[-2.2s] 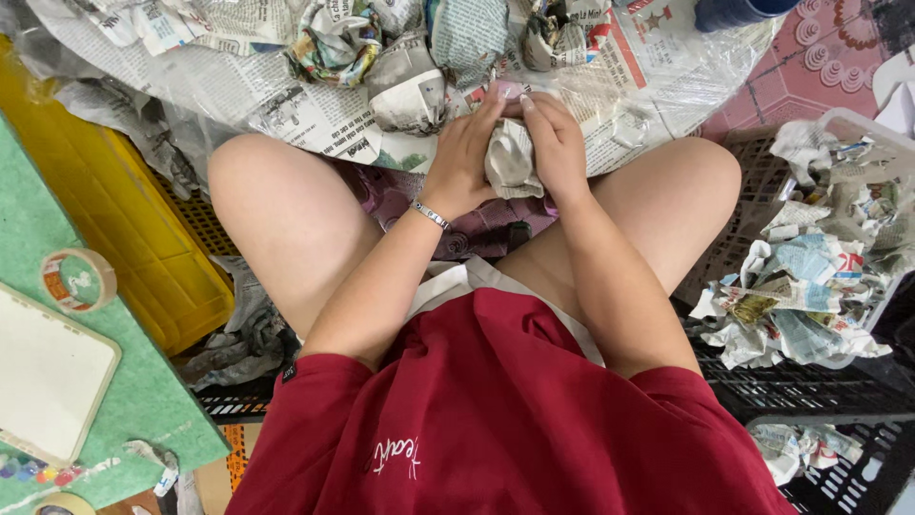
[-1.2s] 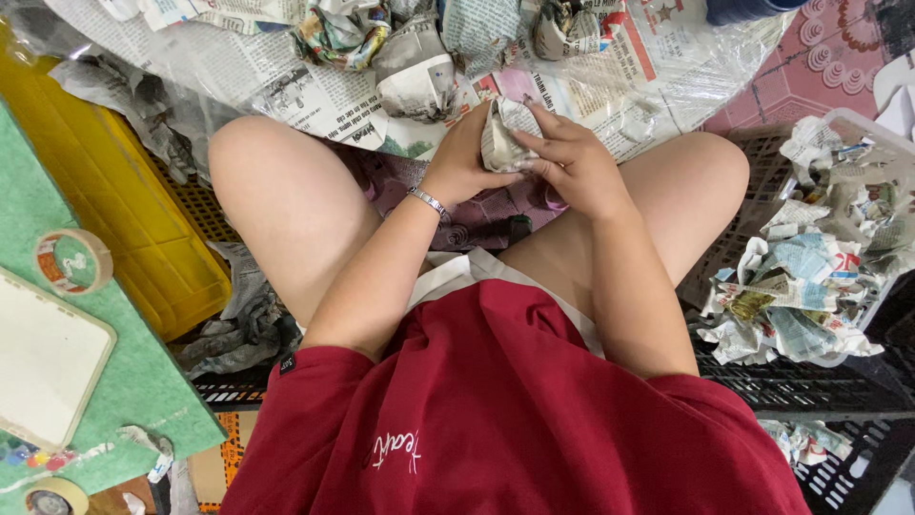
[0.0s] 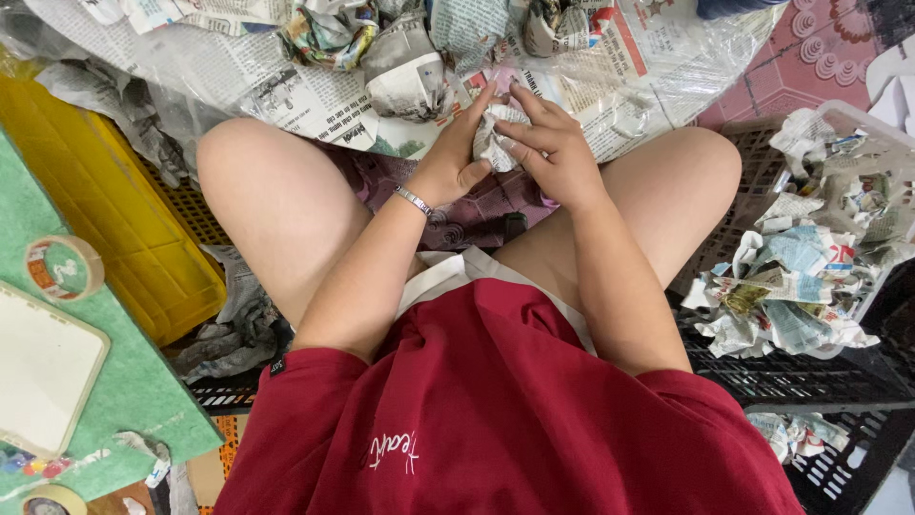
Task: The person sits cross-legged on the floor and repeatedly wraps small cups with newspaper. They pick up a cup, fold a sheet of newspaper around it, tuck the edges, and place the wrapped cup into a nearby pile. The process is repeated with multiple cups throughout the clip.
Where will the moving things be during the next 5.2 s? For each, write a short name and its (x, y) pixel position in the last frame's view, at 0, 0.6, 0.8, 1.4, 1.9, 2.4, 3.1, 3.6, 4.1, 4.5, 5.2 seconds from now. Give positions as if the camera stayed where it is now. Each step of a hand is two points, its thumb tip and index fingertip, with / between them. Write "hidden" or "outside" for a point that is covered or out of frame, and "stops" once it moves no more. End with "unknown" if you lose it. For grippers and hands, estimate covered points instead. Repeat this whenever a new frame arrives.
small newspaper-wrapped cup: (500, 136) (515, 137) (506, 137) (485, 145) (483, 141) (490, 145) (486, 141) (501, 135) (513, 155) (502, 163) outside
left hand: (491, 171)/(490, 83) (495, 128)/(509, 91) (495, 131)/(511, 93) (472, 113)/(498, 95) (472, 124)/(490, 98) (488, 139)/(487, 107) (484, 137)/(486, 104) (477, 155)/(479, 108) (530, 202)/(487, 117) (519, 192)/(488, 128) (334, 33)/outside
right hand: (510, 151)/(499, 125) (503, 155)/(512, 109) (499, 148)/(508, 96) (463, 177)/(482, 99) (483, 141)/(480, 109) (483, 141)/(473, 108) (482, 135)/(491, 88) (494, 134)/(499, 107) (547, 111)/(514, 109) (532, 115)/(490, 99) outside

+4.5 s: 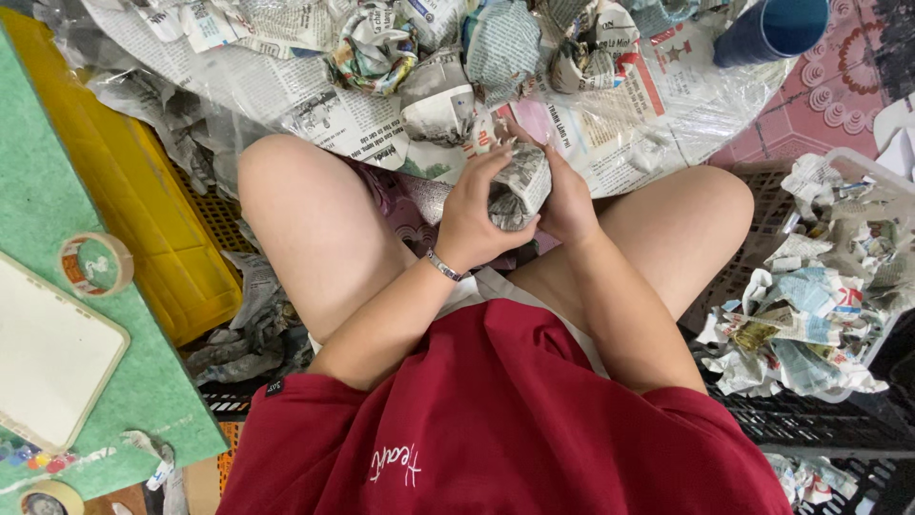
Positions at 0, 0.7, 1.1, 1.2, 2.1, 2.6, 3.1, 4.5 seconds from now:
small newspaper-wrapped cup: (518, 187) (360, 29) (357, 30) (355, 33) (325, 30) stops
newspaper sheet with blue headline: hidden outside outside outside outside outside outside (549, 89)
left hand: (532, 216)/(506, 155) (370, 61)/outside (362, 64)/outside (361, 65)/outside (414, 18)/outside outside outside (429, 14)/outside
right hand: (548, 145)/(509, 128) outside (374, 9)/outside (374, 10)/outside outside outside outside (664, 11)/(641, 29)

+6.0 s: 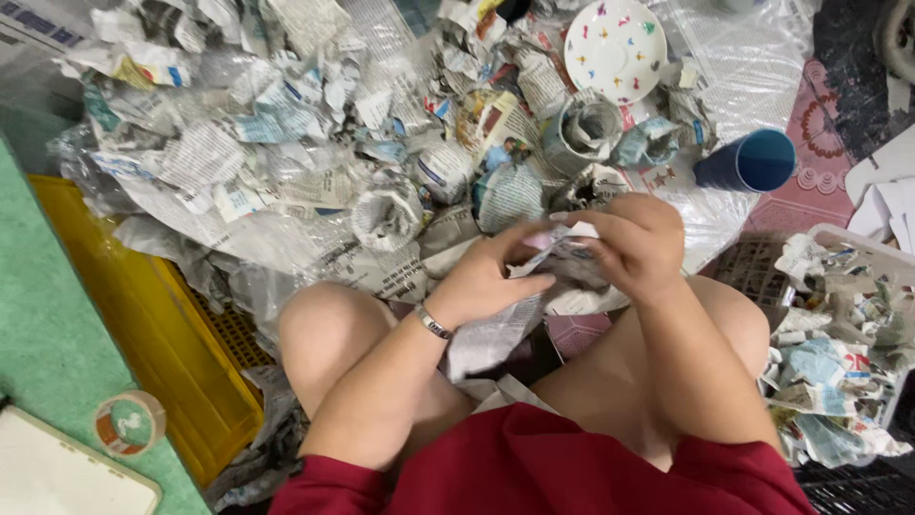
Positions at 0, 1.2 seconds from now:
newspaper sheet with blue headline: (526, 289) (550, 285)
left hand: (550, 285)/(550, 224) (476, 222)/(482, 216)
right hand: (586, 237)/(584, 216) outside

